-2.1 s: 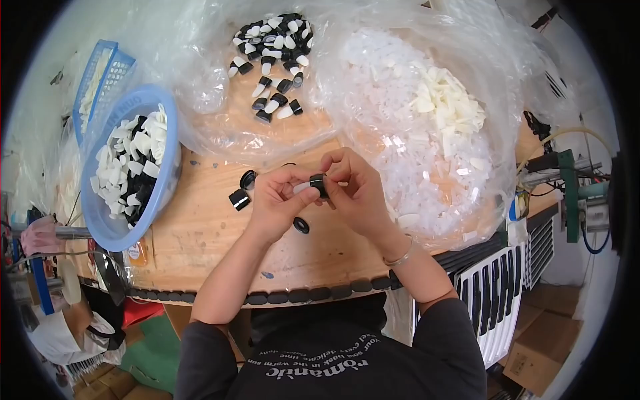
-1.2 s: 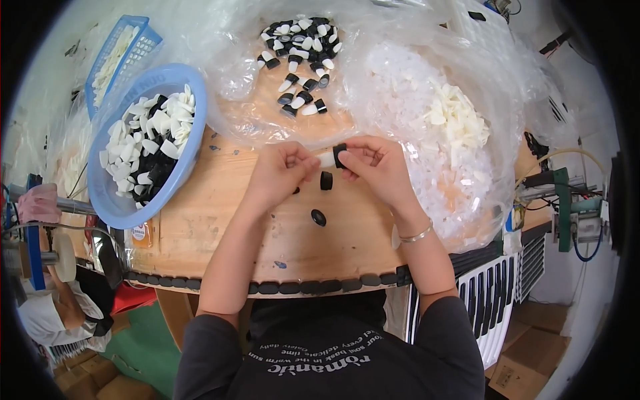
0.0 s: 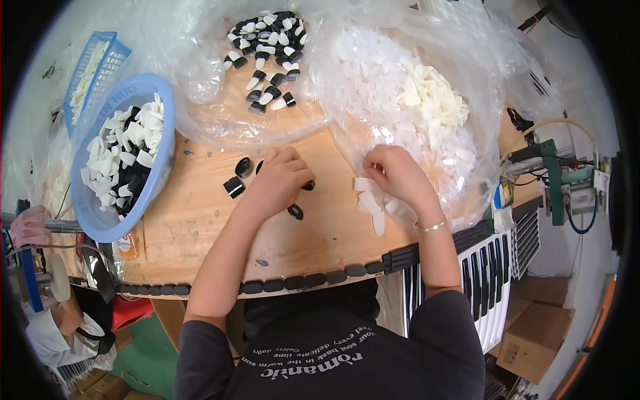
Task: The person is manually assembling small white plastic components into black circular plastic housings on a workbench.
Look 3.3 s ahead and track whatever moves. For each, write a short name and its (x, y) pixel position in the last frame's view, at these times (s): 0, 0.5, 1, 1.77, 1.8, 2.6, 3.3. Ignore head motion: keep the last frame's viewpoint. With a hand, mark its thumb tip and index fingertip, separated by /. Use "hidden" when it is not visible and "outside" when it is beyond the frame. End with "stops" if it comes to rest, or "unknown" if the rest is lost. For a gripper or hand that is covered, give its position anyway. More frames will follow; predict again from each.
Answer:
black oval housing: (308, 185) (301, 159) (302, 168) (311, 149) (311, 149) (316, 149) (311, 158)
white plastic tip: (378, 168) (355, 153) (311, 164) (327, 149) (327, 149) (316, 150) (319, 159)
left hand: (295, 185)/(308, 179) (297, 159)/(308, 150) (307, 178)/(301, 164) (301, 159)/(298, 148) (300, 159)/(298, 149) (297, 153)/(297, 148) (303, 165)/(304, 162)
right hand: (371, 176)/(367, 166) (355, 164)/(350, 149) (320, 165)/(315, 158) (318, 156)/(309, 148) (318, 157)/(309, 146) (316, 159)/(334, 146) (317, 170)/(324, 158)

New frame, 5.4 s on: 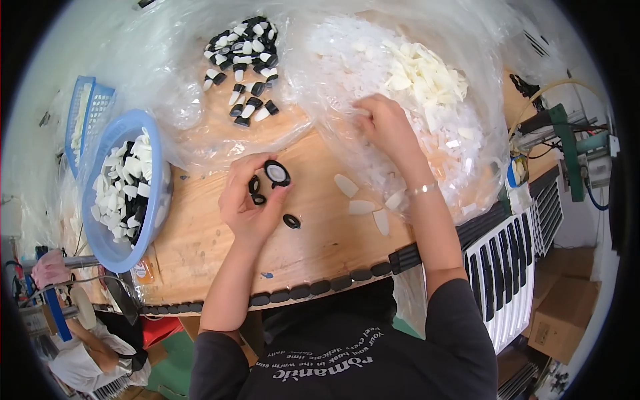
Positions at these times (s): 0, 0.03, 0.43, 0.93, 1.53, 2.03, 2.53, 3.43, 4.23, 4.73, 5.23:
black oval housing: (277, 173) (280, 173) (287, 174) (296, 173) (293, 176) (301, 183) (280, 167) (287, 168) (304, 174) (310, 151) (276, 91)
white plastic tip: (277, 173) (280, 173) (288, 174) (297, 173) hidden hidden (270, 174) hidden hidden (296, 159) (263, 100)
left hand: (287, 182)/(268, 157) (291, 182)/(272, 157) (291, 185)/(274, 160) (300, 182)/(281, 166) (301, 187)/(281, 170) (299, 188)/(285, 169) (289, 178)/(268, 157) (292, 179)/(274, 160) (303, 187)/(294, 162) (279, 168)/(280, 170) (264, 170)/(261, 173)
right hand: (359, 123)/(354, 110) (368, 122)/(363, 112) (373, 128)/(371, 124) (349, 128)/(350, 122) (299, 185)/(303, 180) (298, 181)/(287, 170) (340, 99)/(340, 104) (293, 172)/(293, 167) (298, 168)/(288, 158) (307, 155)/(301, 145) (276, 116)/(279, 104)

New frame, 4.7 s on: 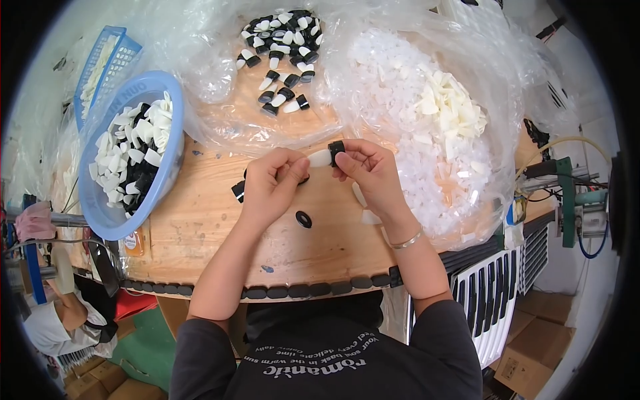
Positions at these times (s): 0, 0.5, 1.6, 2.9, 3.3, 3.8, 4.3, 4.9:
black oval housing: (337, 153) (316, 85) (264, 96) stops
white plastic tip: (320, 158) (300, 92) (270, 87) stops
black oval housing: (303, 179) (303, 179) (300, 149) (328, 154) (321, 160) (332, 155) (324, 163) (327, 166)
white plastic tip: (358, 194) (358, 194) (351, 171) (347, 154) (337, 161) (322, 156) (339, 159) (336, 161)
left hand: (306, 164)/(305, 165) (289, 162)/(285, 164) (293, 154)/(299, 139) (310, 168)/(308, 154) (312, 171)/(311, 164) (298, 162)/(300, 158) (310, 172)/(311, 166) (306, 169)/(307, 164)
right hand: (339, 156)/(332, 146) (316, 111)/(318, 100) (352, 176)/(354, 174) (332, 162)/(322, 153) (325, 169)/(316, 158) (327, 167)/(346, 136) (328, 178)/(336, 158) (325, 178)/(336, 162)

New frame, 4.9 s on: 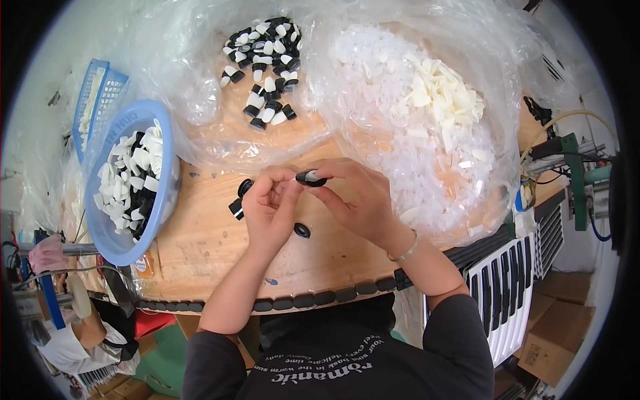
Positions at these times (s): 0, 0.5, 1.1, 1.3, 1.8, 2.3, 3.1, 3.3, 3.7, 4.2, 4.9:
black oval housing: (311, 178) (312, 183) (313, 190) (312, 194) (308, 188) (304, 192) (277, 169) (282, 172) (293, 180) (310, 191) (306, 188)
white plastic tip: (311, 176) (314, 182) (314, 190) (312, 193) (308, 188) (304, 192) (277, 169) (282, 172) (293, 181) (298, 184) (305, 188)
left hand: (296, 181)/(295, 175) (302, 189)/(303, 183) (302, 200)/(302, 188) (295, 202)/(299, 190) (300, 199)/(305, 187) (300, 199)/(304, 186) (289, 184)/(270, 156) (292, 187)/(276, 158) (302, 190)/(283, 167) (315, 197)/(301, 179) (309, 196)/(295, 175)
right hand: (314, 189)/(321, 172) (312, 196)/(317, 183) (314, 203)/(319, 192) (315, 206)/(318, 196) (312, 203)/(315, 191) (308, 206)/(312, 195) (389, 140)/(390, 126) (391, 164)/(386, 153) (379, 144)/(379, 136) (319, 193)/(330, 190) (315, 197)/(317, 175)

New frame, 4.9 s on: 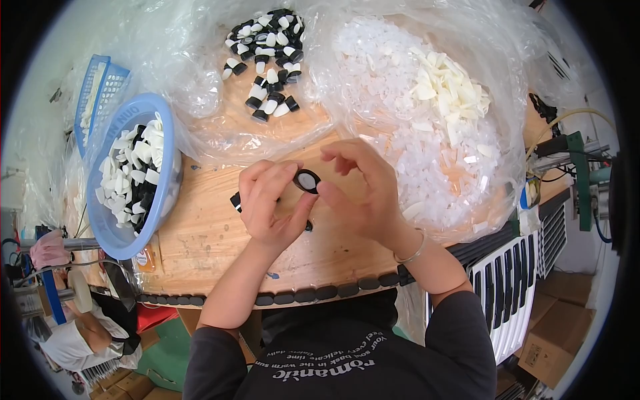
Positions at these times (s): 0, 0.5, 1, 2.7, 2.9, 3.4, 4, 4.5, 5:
black oval housing: (308, 181) (316, 188) (299, 166) (320, 172) (331, 162) (338, 168) hidden hidden hidden
white plastic tip: (307, 181) (297, 175) (287, 170) (304, 182) (311, 166) (321, 176) hidden hidden hidden
black oval housing: (270, 198) (270, 198) (270, 198) (270, 198) (270, 198) (270, 198) (270, 198) (289, 189) (304, 183)
left hand: (312, 189)/(297, 167) (316, 192)/(310, 174) (305, 178)/(291, 153) (319, 186)/(312, 158) (306, 174)/(304, 167) (279, 161)/(279, 169) (267, 204)/(260, 198) (279, 202)/(282, 196) (301, 196)/(299, 189)
right hand: (318, 190)/(319, 167) (313, 189)/(302, 179) (378, 106)/(369, 104) (323, 179)/(313, 159) (328, 171)/(319, 154) (334, 178)/(331, 164) (363, 140)/(361, 124) (393, 134)/(392, 129) (378, 145)/(385, 143)

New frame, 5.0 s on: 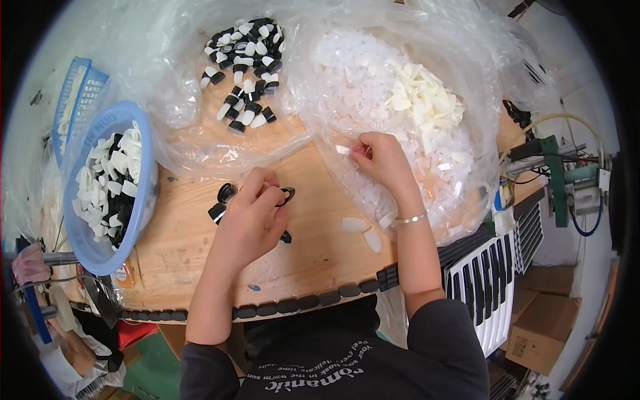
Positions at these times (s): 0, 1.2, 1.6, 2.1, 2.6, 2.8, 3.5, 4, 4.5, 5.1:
black oval housing: (285, 196) (280, 185) (280, 186) (283, 186) (285, 192) (284, 192) (289, 181) (291, 179) (291, 186) (291, 189)
white plastic tip: hidden hidden hidden (370, 126) (304, 192) (301, 193) (309, 182) (302, 178) (297, 186) (297, 187)
left hand: (280, 208)/(278, 201) (278, 197)/(280, 177) (278, 197)/(282, 175) (278, 196)/(281, 174) (286, 201)/(289, 182) (285, 201)/(287, 182) (279, 188)/(277, 183) (282, 189)/(279, 184) (281, 194)/(281, 188) (282, 199)/(287, 187)
right hand: (353, 155)/(360, 153) (360, 146)/(363, 143) (410, 134)/(410, 128) (374, 135)/(370, 127) (303, 195)/(298, 187) (299, 198)/(294, 190) (296, 188)/(288, 172) (300, 188)/(316, 151) (297, 194)/(309, 179) (297, 201)/(299, 189)

